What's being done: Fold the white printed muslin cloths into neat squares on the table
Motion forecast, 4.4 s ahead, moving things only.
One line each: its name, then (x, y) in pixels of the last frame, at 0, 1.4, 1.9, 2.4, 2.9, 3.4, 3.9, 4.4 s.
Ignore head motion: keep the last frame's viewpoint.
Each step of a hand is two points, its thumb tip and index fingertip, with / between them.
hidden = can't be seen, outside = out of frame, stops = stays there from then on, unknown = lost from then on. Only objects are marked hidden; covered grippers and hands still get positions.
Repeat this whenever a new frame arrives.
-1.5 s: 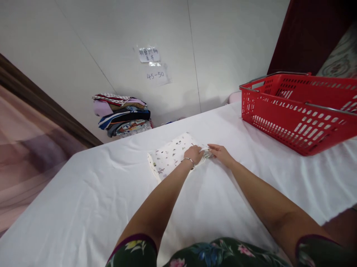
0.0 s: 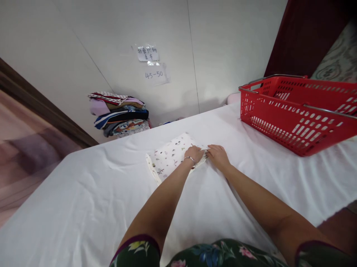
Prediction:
left hand: (203, 151)/(201, 156) (202, 148)/(200, 152) (196, 150)/(193, 145) unknown
right hand: (208, 152)/(206, 152) (208, 153)/(208, 154) (210, 154)/(209, 154) (210, 154)/(208, 154) (212, 156)/(212, 156) stops

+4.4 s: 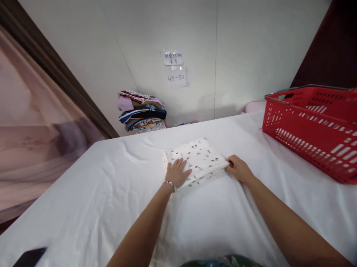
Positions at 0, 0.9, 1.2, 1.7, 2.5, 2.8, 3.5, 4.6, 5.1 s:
white printed muslin cloth: (195, 161) (193, 163) (193, 162) (194, 162) (196, 177) (196, 178) (192, 179) (192, 181) (186, 177)
left hand: (190, 170)/(186, 161) (191, 171)/(187, 162) (186, 163)/(181, 157) (175, 162)/(169, 155) (173, 182)/(162, 173) (169, 189)/(160, 178) (170, 190)/(162, 181) (166, 192)/(158, 179) (161, 188)/(157, 181)
right hand: (228, 166)/(228, 165) (201, 158)/(200, 150) (203, 159)/(203, 150) (204, 158)/(204, 150) (216, 179)/(214, 168) (181, 216)/(173, 193) (175, 178)/(173, 167) (170, 161)/(173, 158) (172, 179)/(169, 169)

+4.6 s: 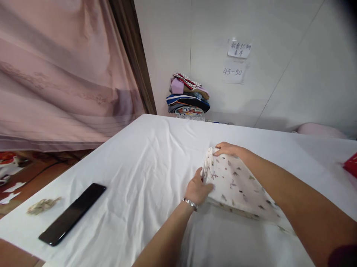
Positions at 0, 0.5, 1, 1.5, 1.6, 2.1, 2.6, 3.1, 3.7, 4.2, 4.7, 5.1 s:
white printed muslin cloth: (239, 187) (237, 181) (237, 182) (236, 181) (236, 181) (245, 192) (243, 189) (239, 189) (245, 189) (244, 196) (243, 192) (271, 200)
left hand: (210, 185)/(201, 168) (205, 179)/(198, 170) (206, 179)/(198, 170) (207, 176)/(198, 168) (209, 179)/(200, 169) (225, 204)/(209, 182) (219, 200)/(208, 179) (221, 201)/(208, 179) (221, 186)/(207, 174) (236, 229)/(229, 197) (220, 216)/(233, 200) (222, 198)/(232, 181)
right hand: (214, 156)/(215, 154) (221, 176)/(216, 164) (239, 213)/(231, 193) (279, 226)/(262, 207) (285, 225)/(267, 205) (298, 222)/(278, 207) (214, 174)/(215, 161) (264, 200)/(257, 186) (273, 220)/(262, 200) (288, 222)/(271, 203) (290, 216)/(274, 197) (331, 218)/(328, 196)

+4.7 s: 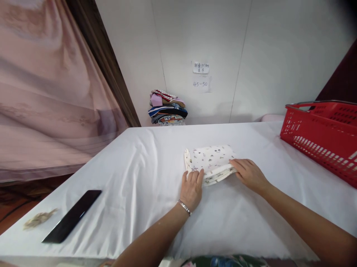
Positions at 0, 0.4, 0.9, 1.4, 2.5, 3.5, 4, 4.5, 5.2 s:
white printed muslin cloth: (210, 163) (218, 157) (215, 166) (210, 170) (211, 171) (210, 173) (211, 168) stops
left hand: (196, 184)/(203, 170) (191, 165)/(192, 150) (190, 140)/(184, 137) unknown
right hand: (240, 170)/(228, 161) (252, 160)/(246, 147) (233, 141)/(235, 130) (216, 158)/(216, 150) (209, 150)/(209, 151) (210, 158)/(209, 150) (222, 172)/(219, 162) (212, 190)/(206, 178) (237, 183)/(233, 177)

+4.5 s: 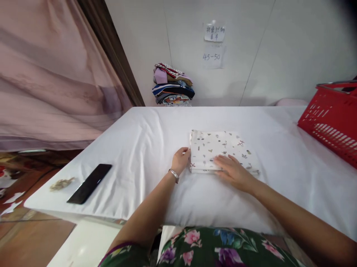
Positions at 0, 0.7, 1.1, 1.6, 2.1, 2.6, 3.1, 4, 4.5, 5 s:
white printed muslin cloth: (219, 151) (217, 153) (220, 153) (222, 155) (219, 157) (220, 156) (218, 143) (194, 138) stops
left hand: (190, 151)/(190, 150) (196, 157)/(189, 150) (198, 158)/(188, 152) (202, 163)/(193, 154) (201, 163)/(192, 152) (200, 166)/(191, 152) (196, 148)/(196, 148) (181, 160)/(185, 155) (189, 156)/(189, 151) (191, 153)/(192, 152)
right hand: (218, 173)/(212, 161) (243, 168)/(239, 162) (246, 154)/(252, 147) (248, 156)/(250, 147) (204, 140)/(200, 129) (200, 141)/(197, 140) (209, 119)/(203, 118) (221, 151)/(213, 146) (222, 147)/(218, 144) (221, 147)/(217, 146)

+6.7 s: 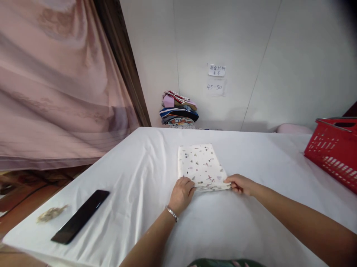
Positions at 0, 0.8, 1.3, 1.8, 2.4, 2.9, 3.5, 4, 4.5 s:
left hand: (193, 187)/(194, 188) (195, 176)/(192, 166) (196, 168)/(189, 160) (196, 170)/(190, 162) (195, 155)/(189, 150) (195, 156)/(189, 150) (197, 180)/(194, 170) (194, 195)/(195, 180) (184, 176)/(179, 171)
right hand: (225, 181)/(232, 183) (203, 168)/(205, 157) (203, 169)/(208, 159) (200, 156)/(205, 149) (200, 155)/(205, 149) (202, 152)/(207, 146) (216, 180)/(214, 169) (225, 189)/(219, 177) (225, 172)/(225, 167)

